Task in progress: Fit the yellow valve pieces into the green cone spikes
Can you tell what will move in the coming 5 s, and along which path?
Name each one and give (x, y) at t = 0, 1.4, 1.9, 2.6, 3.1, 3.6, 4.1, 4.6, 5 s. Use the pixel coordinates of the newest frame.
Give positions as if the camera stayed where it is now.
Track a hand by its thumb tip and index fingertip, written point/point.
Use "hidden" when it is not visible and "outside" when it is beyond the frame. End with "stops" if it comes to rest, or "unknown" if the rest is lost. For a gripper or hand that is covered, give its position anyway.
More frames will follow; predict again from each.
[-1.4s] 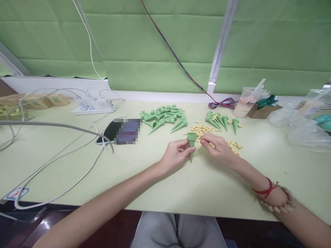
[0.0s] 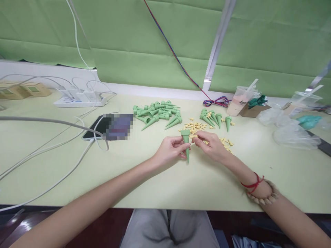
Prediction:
green cone spike: (186, 141) (185, 135) (187, 140) (187, 139) (188, 140) (185, 134) (186, 137) (187, 136) (185, 135)
left hand: (193, 145)/(191, 148) (189, 137)/(188, 143) (193, 144)/(188, 151) (193, 141)/(191, 148) (193, 143)/(192, 150) (189, 135)/(188, 145) (191, 140)/(189, 148) (189, 143)/(181, 152) (190, 139)/(188, 144)
right hand: (194, 137)/(197, 146) (193, 136)/(189, 135) (196, 131)/(196, 147) (194, 140)/(194, 144) (193, 137)/(199, 149) (192, 137)/(192, 130) (195, 138)/(193, 138) (193, 137)/(200, 149) (191, 136)/(192, 139)

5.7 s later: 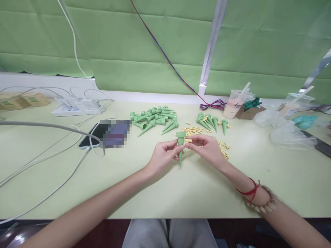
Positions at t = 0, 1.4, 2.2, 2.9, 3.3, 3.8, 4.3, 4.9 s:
yellow valve piece: hidden hidden hidden hidden hidden hidden (204, 134) (192, 133)
left hand: (186, 146)/(186, 152) (184, 144)/(189, 146) (186, 151)/(178, 162) (185, 145)/(186, 151) (185, 147)/(187, 150) (181, 140)/(179, 146) (182, 140)/(184, 146) (184, 142)/(187, 149)
right hand: (186, 144)/(186, 140) (191, 142)/(188, 137) (188, 141)/(190, 155) (186, 142)/(187, 152) (184, 143)/(187, 153) (219, 122)/(217, 112) (205, 136)/(203, 135) (193, 134)/(190, 131)

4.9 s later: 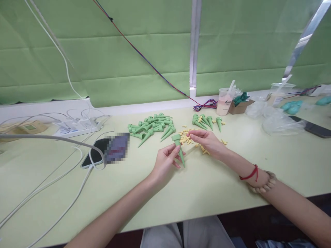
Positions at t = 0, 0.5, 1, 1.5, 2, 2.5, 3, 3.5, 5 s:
yellow valve piece: (188, 135) (187, 142) (186, 142) (187, 141) (187, 142) (185, 142) (188, 143) (187, 143) (186, 145)
left hand: (182, 145)/(186, 151) (183, 149)/(183, 155) (182, 149)/(180, 156) (183, 148)/(184, 153) (183, 148)/(184, 154) (182, 147)/(185, 150) (184, 148)/(182, 156) (184, 151)/(181, 159) (183, 153)/(176, 162)
right hand: (190, 136)/(187, 133) (187, 146)/(187, 141) (187, 141)/(188, 146) (189, 138)/(188, 148) (189, 139)/(186, 144) (187, 146)/(187, 143) (189, 138)/(190, 150) (188, 143)/(193, 151) (187, 145)/(193, 153)

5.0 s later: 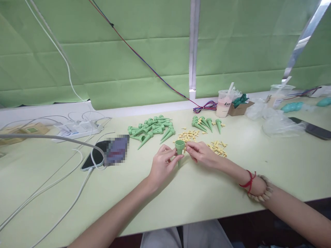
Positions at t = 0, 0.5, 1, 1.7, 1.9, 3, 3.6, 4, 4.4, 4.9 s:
green cone spike: (179, 149) (177, 148) (178, 150) (179, 149) (179, 150) (182, 146) (230, 123) (220, 124) (227, 128) (227, 128)
green cone spike: (169, 135) (169, 135) (169, 135) (169, 135) (169, 135) (169, 135) (169, 135) (169, 135) (167, 139) (171, 143)
yellow valve piece: (185, 148) (184, 145) (185, 147) (186, 147) (186, 147) (189, 148) (237, 123) (234, 126) (231, 130) (231, 130)
left hand: (182, 155)/(175, 164) (181, 150)/(182, 158) (181, 154)/(181, 159) (182, 151)/(185, 159) (183, 154)/(183, 161) (182, 154)/(180, 145) (175, 150)/(177, 143) (170, 151)/(168, 143) (166, 147)/(167, 145) (169, 149)/(168, 153)
right hand: (186, 148)/(192, 155) (188, 147)/(190, 150) (187, 147)/(193, 154) (188, 148)/(189, 150) (188, 148)/(190, 152) (180, 153)/(177, 149) (224, 124)/(235, 117) (219, 127)/(219, 124) (198, 138)/(196, 133) (192, 143)/(189, 143)

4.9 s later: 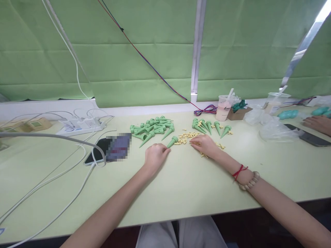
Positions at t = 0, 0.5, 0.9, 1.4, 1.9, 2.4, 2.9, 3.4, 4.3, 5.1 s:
green cone spike: (172, 142) (170, 143) (168, 143) (169, 144) (172, 146) (173, 144) (176, 145) stops
yellow valve piece: hidden hidden hidden hidden (183, 147) (183, 147) (187, 141) (184, 142) (184, 143) (186, 146)
left hand: (169, 148)/(168, 152) (164, 148)/(168, 146) (175, 148)/(173, 145) (177, 147)/(175, 146) (179, 146)/(178, 150) (179, 146)/(179, 140) (183, 149)/(181, 145) (183, 149)/(183, 148) (183, 151)/(183, 151) (182, 151)/(180, 157)
right hand: (192, 144)/(189, 144) (188, 140)/(186, 138) (193, 140)/(189, 138) (187, 150)/(182, 137) (185, 149)/(181, 149) (186, 149)/(185, 151) (187, 140)/(187, 137) (185, 145)/(187, 141) (186, 145)/(186, 142) (186, 144)/(191, 154)

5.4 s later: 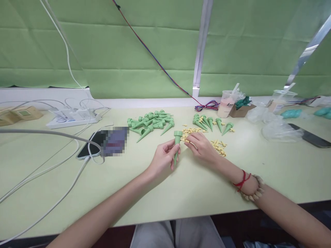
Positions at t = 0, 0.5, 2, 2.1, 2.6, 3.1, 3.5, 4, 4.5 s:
left hand: (183, 144)/(182, 152) (182, 146)/(181, 151) (183, 148)/(183, 154) (184, 148)/(183, 154) (182, 144)/(182, 153) (184, 147)/(185, 150) (183, 145)/(185, 147) (182, 147)/(185, 150) (183, 145)/(184, 151)
right hand: (186, 143)/(186, 146) (187, 138)/(191, 150) (184, 144)/(189, 152) (184, 142)/(191, 151) (186, 146)/(184, 142) (188, 137)/(188, 153) (187, 143)/(186, 143) (186, 140)/(192, 152) (188, 142)/(184, 138)

